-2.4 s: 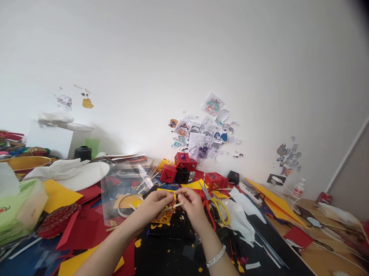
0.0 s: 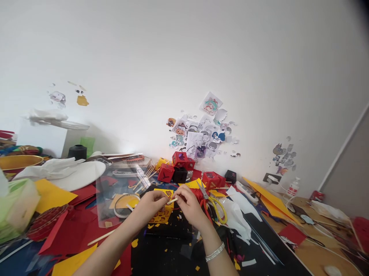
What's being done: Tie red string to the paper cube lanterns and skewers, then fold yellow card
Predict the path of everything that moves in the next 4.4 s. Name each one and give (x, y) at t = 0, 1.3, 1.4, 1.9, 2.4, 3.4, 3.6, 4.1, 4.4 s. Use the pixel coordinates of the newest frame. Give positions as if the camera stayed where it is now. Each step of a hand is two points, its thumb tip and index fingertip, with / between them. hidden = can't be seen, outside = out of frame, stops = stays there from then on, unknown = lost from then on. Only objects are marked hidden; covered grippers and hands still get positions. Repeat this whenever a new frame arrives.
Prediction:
wooden skewer with red string: (135, 221) (139, 222) (139, 223) (142, 221) (142, 222) (139, 218) (141, 217) stops
left hand: (172, 196)/(164, 206) (179, 202)/(169, 210) (180, 203)/(170, 212) (180, 201)/(172, 214) (177, 199)/(171, 213) (178, 201)/(168, 210) (177, 201)/(172, 207) (175, 198)/(169, 204) (174, 198)/(167, 204)
right hand: (175, 195)/(172, 201) (173, 199)/(170, 201) (172, 199)/(170, 202) (176, 196)/(175, 198) (174, 199)/(174, 204) (175, 201)/(173, 206) (172, 206)/(170, 209) (173, 203)/(172, 198) (173, 202)/(173, 203)

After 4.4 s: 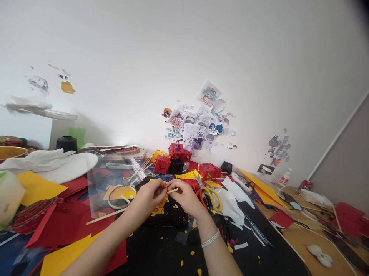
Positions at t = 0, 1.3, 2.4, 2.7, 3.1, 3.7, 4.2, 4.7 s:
left hand: (169, 189)/(161, 195) (168, 190)/(166, 195) (163, 180)/(159, 187) (159, 178)/(156, 185) (158, 178)/(155, 185) (161, 180)/(157, 186) (164, 181)/(163, 185) (167, 181)/(161, 190)
right hand: (168, 193)/(168, 194) (168, 188)/(166, 191) (169, 188)/(171, 197) (166, 190)/(168, 200) (160, 198)/(161, 206) (158, 193)/(160, 203) (164, 192)/(165, 202) (170, 186)/(167, 194)

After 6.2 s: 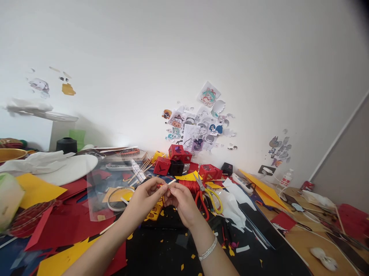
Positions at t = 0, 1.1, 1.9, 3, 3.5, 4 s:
yellow paper cube lantern: (155, 209) (155, 209) (155, 209) (139, 196) (188, 178) (165, 183)
wooden skewer with red string: (139, 206) (140, 208) (140, 207) (160, 174) (196, 161) (195, 159)
left hand: (170, 185)/(168, 190) (170, 185)/(168, 191) (167, 182)/(160, 197) (145, 167)/(143, 155) (154, 173)/(154, 173) unknown
right hand: (170, 188)/(168, 196) (171, 188)/(170, 195) (167, 195)/(169, 204) (164, 189)/(161, 196) (200, 172)/(196, 174) (201, 172)/(196, 172)

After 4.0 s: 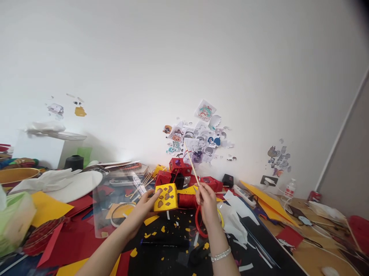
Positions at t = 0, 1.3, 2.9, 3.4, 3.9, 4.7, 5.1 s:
yellow paper cube lantern: (166, 197) (178, 191) (149, 191) (151, 190) (149, 191) (147, 191) (143, 193)
wooden skewer with red string: (194, 172) (185, 172) (148, 189) (141, 188) (139, 189) (140, 183) (149, 183)
red paper cube lantern: (164, 179) (164, 179) (164, 179) (163, 178) (164, 172) (199, 133) (199, 130)
wooden skewer with red string: hidden hidden hidden hidden hidden (165, 175) (193, 181)
right hand: (200, 185)/(195, 186) (191, 188)/(187, 188) unknown

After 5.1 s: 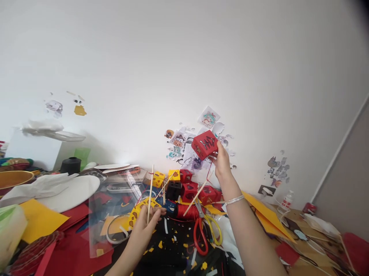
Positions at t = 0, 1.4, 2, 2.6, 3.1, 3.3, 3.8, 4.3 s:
yellow paper cube lantern: (144, 211) (144, 208) (152, 207) (154, 213) (158, 207) (163, 201) (137, 207) (130, 209)
wooden skewer with red string: (150, 198) (161, 197) (172, 193) (161, 194) (167, 200) (154, 193) (146, 188) (143, 192)
red paper cube lantern: (205, 144) (183, 229) (191, 219) (191, 219) (176, 234) (185, 214) (176, 220) (173, 218)
wooden skewer with red string: (195, 198) (153, 193) (168, 189) (201, 178) (171, 196) (157, 187) (141, 197) (139, 199)
black paper cube lantern: (174, 191) (174, 191) (174, 191) (174, 191) (174, 191) (174, 191) (172, 189) (179, 178)
left hand: (161, 208)/(157, 214) (161, 202)/(168, 213) (177, 183)/(178, 190) (169, 187)/(170, 195) (178, 192)/(181, 197) (164, 194)/(163, 201) (148, 196)/(150, 207) (147, 196)/(148, 210)
right hand: (219, 142)/(212, 144) (189, 210)/(186, 209) (162, 215)/(163, 220) (198, 190)/(192, 192) (166, 204)/(165, 212) (162, 211)/(161, 223) (168, 188)/(178, 184) (183, 170)/(182, 175)

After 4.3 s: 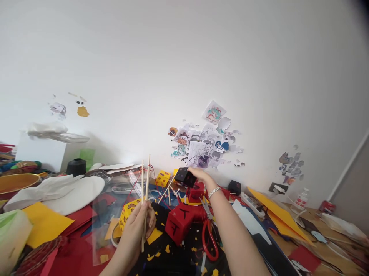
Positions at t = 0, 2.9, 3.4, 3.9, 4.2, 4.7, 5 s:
yellow paper cube lantern: (133, 214) (142, 224) (137, 228) stops
wooden skewer with red string: (146, 195) (164, 187) (154, 189) (155, 190) (157, 190) (154, 193) (160, 192)
red paper cube lantern: (180, 223) (186, 234) (184, 232) (181, 237) (179, 240) (181, 236) (180, 241)
wooden skewer with red string: (142, 203) (160, 191) (151, 192) (153, 193) (154, 194) (152, 197) (157, 195)
black paper cube lantern: (185, 178) (180, 215) (174, 212) (174, 216) (171, 215) (170, 217) (173, 221)
wooden skewer with red string: (166, 189) (175, 267) (173, 259) (162, 275) outside outside outside
left hand: (150, 200)/(153, 214) (177, 226)/(161, 215) (170, 218)/(156, 214) unknown

